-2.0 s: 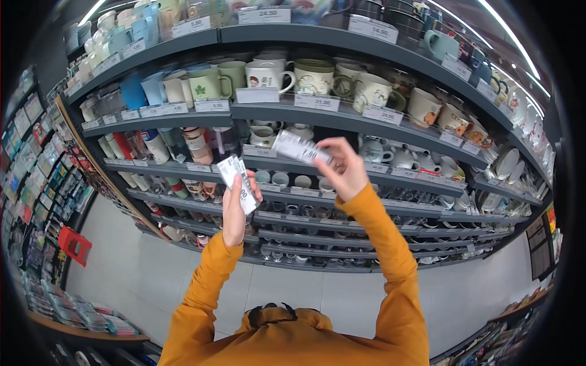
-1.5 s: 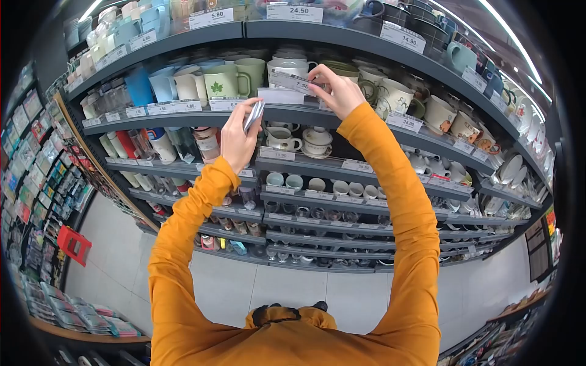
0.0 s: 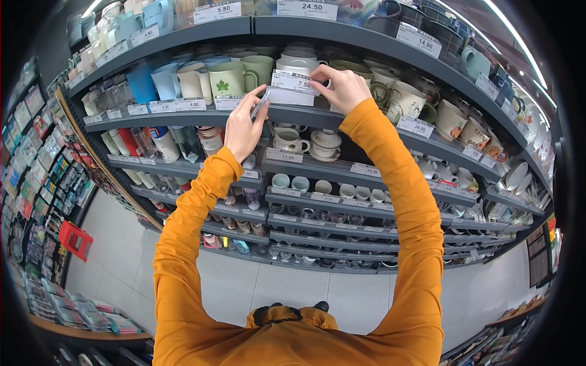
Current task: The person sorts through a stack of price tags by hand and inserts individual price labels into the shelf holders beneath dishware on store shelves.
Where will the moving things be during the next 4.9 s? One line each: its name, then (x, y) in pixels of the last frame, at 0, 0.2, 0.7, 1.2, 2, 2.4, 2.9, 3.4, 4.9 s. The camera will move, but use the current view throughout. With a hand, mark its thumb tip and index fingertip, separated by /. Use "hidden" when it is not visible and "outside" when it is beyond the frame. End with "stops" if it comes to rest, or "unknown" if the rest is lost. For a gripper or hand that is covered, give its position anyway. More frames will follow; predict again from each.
stack of white price tags: (260, 104) (258, 105) (255, 102) (256, 101) (280, 258) (306, 303) (353, 348) (337, 360) (357, 364)
7.50 price tag: (296, 83) (294, 84) (290, 91) (289, 95) stops
79.00 price tag: hidden hidden hidden hidden hidden hidden (370, 344) (357, 351) (439, 322)
left hand: (267, 105)/(260, 108) (266, 102)/(265, 96) (265, 98)/(267, 87) (266, 98)/(268, 85) (277, 251)/(289, 253) (315, 303)/(315, 302) (365, 347)/(363, 346) (349, 356)/(350, 354) (359, 354)/(370, 354)
right hand: (314, 84)/(316, 78) (313, 84)/(316, 79) (306, 88)/(310, 89) (309, 92)/(302, 87) (301, 253)/(299, 254) (315, 317)/(318, 315) (372, 348)/(371, 347) (364, 353)/(362, 353) (445, 329)/(441, 324)

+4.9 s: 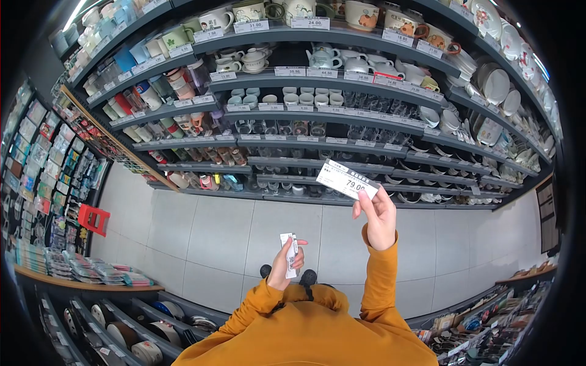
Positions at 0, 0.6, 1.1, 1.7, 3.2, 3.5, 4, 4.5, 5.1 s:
stack of white price tags: (289, 254) (291, 254) (263, 243) (176, 226) (127, 177) (119, 184) (116, 190) (123, 189) (149, 207)
79.00 price tag: (348, 181) (344, 184) (291, 240) (202, 227) (150, 106) (152, 107) stops
50.50 price tag: hidden hidden hidden hidden (128, 179) (119, 186) (116, 192) (124, 191) (152, 212)
left hand: (290, 239)/(306, 244) (291, 239)/(307, 244) (276, 239)/(278, 244) (183, 222)/(186, 226) (126, 171)/(134, 170) (118, 178)/(125, 178) (115, 184)/(122, 185) (123, 184)/(128, 187) (151, 204)/(154, 206)
right hand: (362, 194)/(356, 187) (358, 196)/(353, 191) (296, 248)/(296, 248) (192, 227)/(192, 220) (145, 105)/(147, 103) (145, 106)/(149, 104) (146, 108)/(147, 106) (128, 160)/(132, 165) (151, 217)/(155, 219)

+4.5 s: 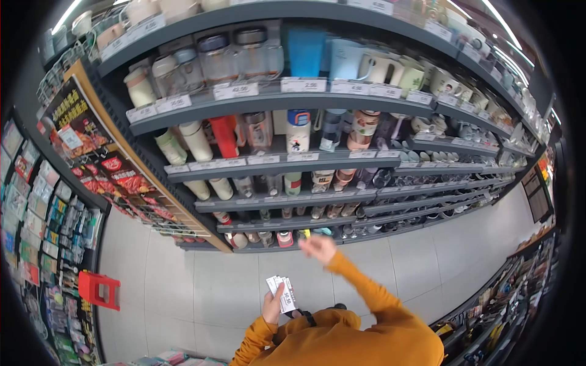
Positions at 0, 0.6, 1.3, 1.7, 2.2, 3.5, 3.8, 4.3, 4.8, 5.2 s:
stack of white price tags: (281, 293) (372, 298) (391, 303) (395, 310) (401, 313) (397, 312) (392, 311) (348, 314) (240, 282) (204, 272)
50.50 price tag: (287, 296) (379, 300) (406, 294) (457, 249) (473, 243) (468, 243) (463, 242) (384, 251) (231, 212) (219, 199)
9.80 price tag: hidden hidden hidden (397, 312) hidden hidden hidden hidden (242, 283) (206, 274)
left hand: (281, 285)/(287, 286) (378, 293)/(376, 293) (401, 297)/(399, 299) (393, 304)/(401, 299) (401, 305)/(406, 301) (400, 305)/(402, 301) (394, 305)/(398, 300) (348, 308)/(355, 303) (233, 274)/(247, 271) (198, 265)/(209, 263)
right hand: (302, 245)/(306, 252) (385, 306)/(384, 306) (410, 299)/(406, 298) (464, 251)/(458, 251) (480, 246)/(474, 245) (476, 245)/(469, 244) (470, 245)/(464, 244) (394, 255)/(395, 246) (239, 213)/(237, 207) (225, 198)/(227, 195)

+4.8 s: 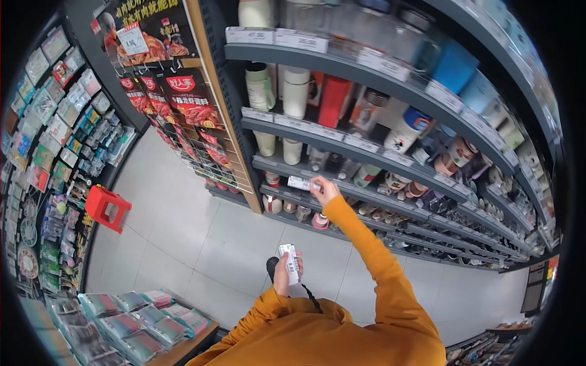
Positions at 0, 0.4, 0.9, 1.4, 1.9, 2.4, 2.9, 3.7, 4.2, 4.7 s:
stack of white price tags: (289, 264) (250, 239) (245, 221) (247, 211) (251, 195) (257, 226) (333, 323) (326, 365) outside outside
50.50 price tag: (303, 184) (285, 162) (286, 163) (286, 164) hidden hidden hidden hidden hidden hidden
9.80 price tag: (291, 265) (251, 242) (246, 224) (249, 212) (260, 199) (284, 224) (365, 316) (365, 352) (367, 356) (371, 357)
left hand: (285, 253)/(300, 254) (245, 229)/(259, 230) (241, 212)/(255, 214) (243, 201)/(257, 205) (252, 190)/(260, 195) (274, 222)/(277, 227) (352, 320)/(352, 321) (344, 361)/(346, 358) outside/(348, 365) outside
right hand: (312, 189)/(312, 181) (293, 163)/(296, 161) (294, 165)/(295, 163) (292, 167)/(292, 162) (267, 211)/(269, 214) (296, 239)/(300, 237) (374, 324)/(380, 313) (371, 356)/(374, 345) (373, 358)/(374, 349) (377, 359)/(378, 351)

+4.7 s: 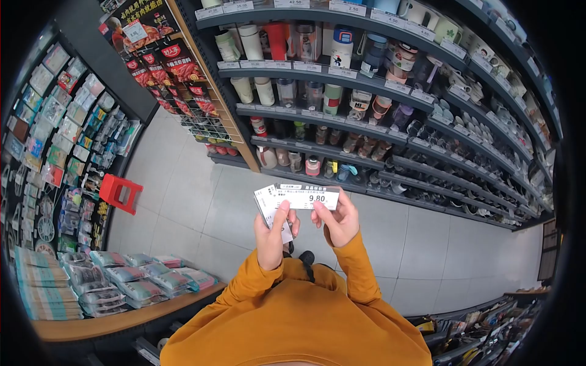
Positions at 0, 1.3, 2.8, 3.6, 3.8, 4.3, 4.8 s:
stack of white price tags: (270, 208) (328, 219) (502, 232) (522, 223) (526, 217) (530, 218) (532, 222)
9.80 price tag: (307, 197) (360, 219) (500, 249) (533, 219) (541, 203) (547, 159) (543, 154)
left hand: (283, 202)/(292, 209) (342, 220)/(343, 230) (503, 239)/(500, 241) (524, 218)/(522, 226) (527, 212)/(527, 220) (532, 213)/(531, 216) (533, 220)/(531, 219)
right hand: (317, 204)/(317, 195) (366, 228)/(367, 219) (499, 255)/(500, 252) (535, 224)/(534, 222) (543, 208)/(543, 206) (548, 159)/(548, 157) (545, 157)/(544, 154)

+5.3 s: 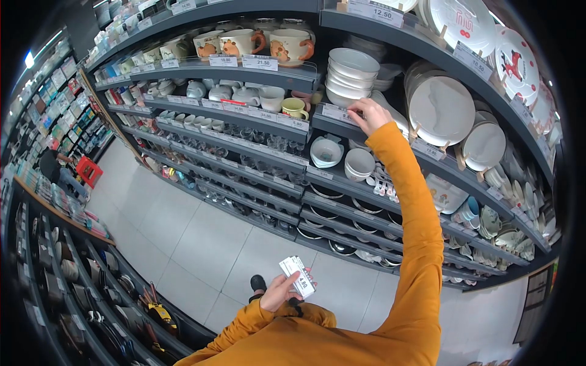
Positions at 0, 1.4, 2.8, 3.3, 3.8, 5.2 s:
stack of white price tags: (298, 276) (265, 270) (268, 276) (273, 278) (282, 280) (384, 242)
4.80 price tag: (300, 278) (299, 245) (300, 240) (309, 242) (327, 252) (420, 209)
left hand: (298, 272)/(309, 270) (266, 265)/(279, 265) (269, 272)/(282, 271) (274, 274)/(286, 272) (285, 276)/(294, 274) (389, 240)/(393, 243)
right hand: (352, 114)/(353, 110) (309, 252)/(308, 251) (312, 250)/(317, 236) (320, 251)/(323, 243) (337, 259)/(336, 259) (428, 217)/(431, 215)

